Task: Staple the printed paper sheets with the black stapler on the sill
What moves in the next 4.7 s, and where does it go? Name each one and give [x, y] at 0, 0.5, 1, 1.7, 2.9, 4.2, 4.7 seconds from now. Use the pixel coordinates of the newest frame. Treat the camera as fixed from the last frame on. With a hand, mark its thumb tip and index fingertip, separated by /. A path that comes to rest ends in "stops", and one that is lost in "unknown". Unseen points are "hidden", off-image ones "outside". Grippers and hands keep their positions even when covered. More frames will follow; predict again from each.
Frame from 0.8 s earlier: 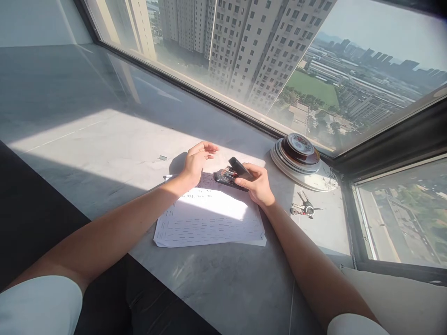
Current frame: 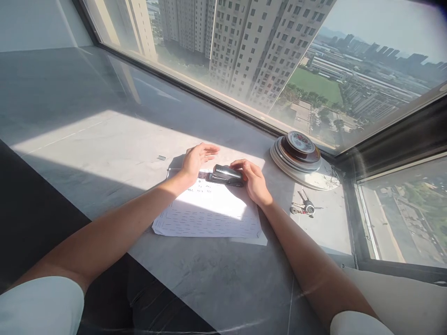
black stapler: [226, 175] [227, 176] [223, 177] [229, 166] [216, 192] stops
left hand: [206, 144]/[217, 150] [203, 135]/[217, 152] [202, 135]/[215, 150] [215, 147]/[220, 152] [227, 155]/[224, 163] [222, 156]/[220, 166] [188, 139]/[191, 143]
right hand: [245, 160]/[232, 169] [241, 169]/[235, 169] [224, 177]/[224, 174] [231, 178]/[221, 170] [216, 197]/[213, 187] [256, 168]/[251, 166] [251, 168]/[246, 165]

